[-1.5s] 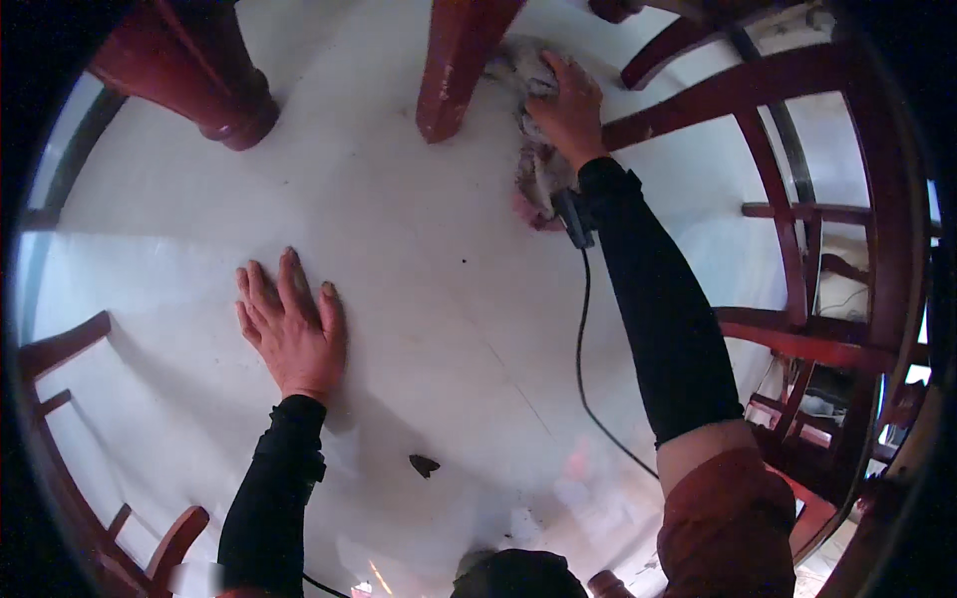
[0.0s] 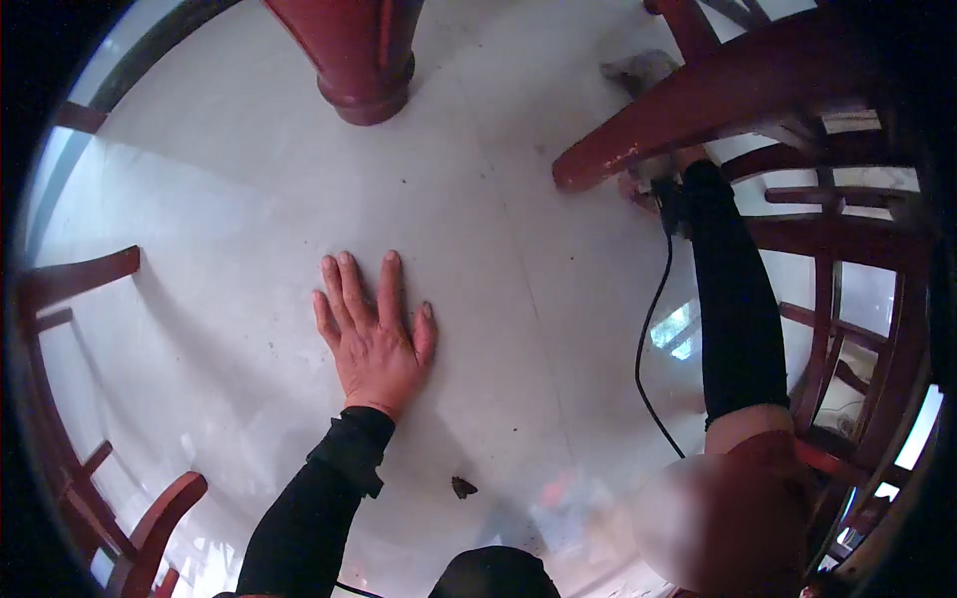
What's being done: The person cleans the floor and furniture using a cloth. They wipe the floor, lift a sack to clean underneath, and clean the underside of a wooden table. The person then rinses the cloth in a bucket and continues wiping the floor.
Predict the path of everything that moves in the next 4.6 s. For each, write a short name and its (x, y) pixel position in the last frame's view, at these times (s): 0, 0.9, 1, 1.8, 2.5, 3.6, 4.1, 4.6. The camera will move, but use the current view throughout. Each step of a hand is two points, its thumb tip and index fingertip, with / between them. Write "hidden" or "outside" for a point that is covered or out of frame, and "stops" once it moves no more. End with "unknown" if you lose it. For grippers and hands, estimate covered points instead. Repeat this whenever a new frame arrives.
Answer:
grey-pink cleaning cloth: (646, 93) (517, 404) (524, 417) (518, 467) (572, 534) (595, 452) (528, 426) (365, 336)
left hand: (418, 307)/(387, 256) (412, 294)/(386, 243) (409, 294)/(383, 244) (396, 275)/(370, 227) (379, 244)/(356, 197) (376, 246)/(379, 207) (229, 389)/(240, 386) (284, 511)/(280, 505)
right hand: (642, 113)/(662, 89) (559, 445)/(561, 416) (569, 452)/(576, 421) (503, 481)/(510, 455) (570, 540)/(588, 521) (592, 443)/(623, 416) (549, 413)/(566, 375) (378, 340)/(363, 298)

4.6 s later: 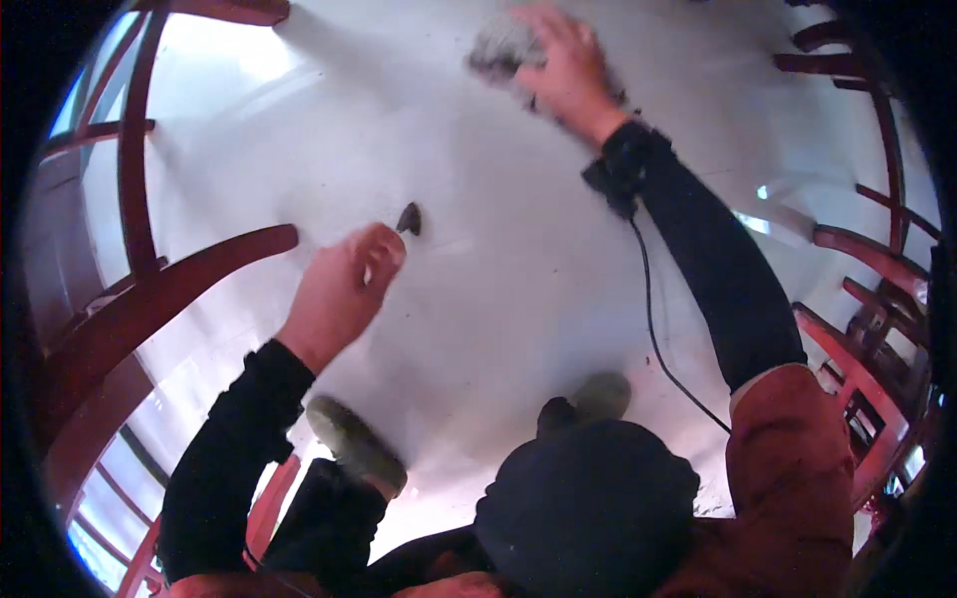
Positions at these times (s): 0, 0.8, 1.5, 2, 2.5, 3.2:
grey-pink cleaning cloth: (520, 63) (642, 65) (425, 137) (637, 141) (562, 258) (689, 208)
left hand: (389, 256)/(384, 254) (155, 436)/(114, 416) (112, 382)/(92, 367) (139, 326)/(118, 322) (153, 294)/(134, 284) (107, 262)/(107, 248)
right hand: (531, 71)/(526, 23) (642, 2)/outside (409, 157)/(376, 127) (658, 149)/(653, 112) (550, 317)/(568, 270) (689, 230)/(702, 187)

